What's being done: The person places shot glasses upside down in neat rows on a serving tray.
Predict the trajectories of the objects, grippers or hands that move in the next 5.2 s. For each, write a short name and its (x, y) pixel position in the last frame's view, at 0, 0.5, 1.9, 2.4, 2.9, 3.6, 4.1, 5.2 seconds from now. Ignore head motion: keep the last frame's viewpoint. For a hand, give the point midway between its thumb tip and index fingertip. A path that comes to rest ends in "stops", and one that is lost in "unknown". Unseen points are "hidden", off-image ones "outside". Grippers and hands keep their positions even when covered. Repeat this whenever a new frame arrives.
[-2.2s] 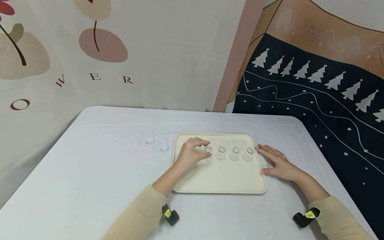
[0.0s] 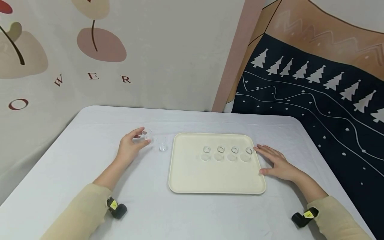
clear shot glass: (148, 136) (148, 136) (140, 133) (151, 133) (163, 139) (186, 150) (192, 153) (193, 153)
left hand: (141, 134) (142, 139) (139, 135) (146, 137) (159, 140) (183, 147) (189, 149) (182, 145)

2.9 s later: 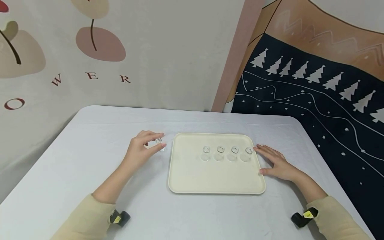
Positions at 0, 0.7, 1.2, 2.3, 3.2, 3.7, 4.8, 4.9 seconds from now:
clear shot glass: (162, 139) (186, 150) (192, 153) stops
left hand: (158, 140) (182, 147) (189, 149) (181, 144) (156, 137) (156, 143) stops

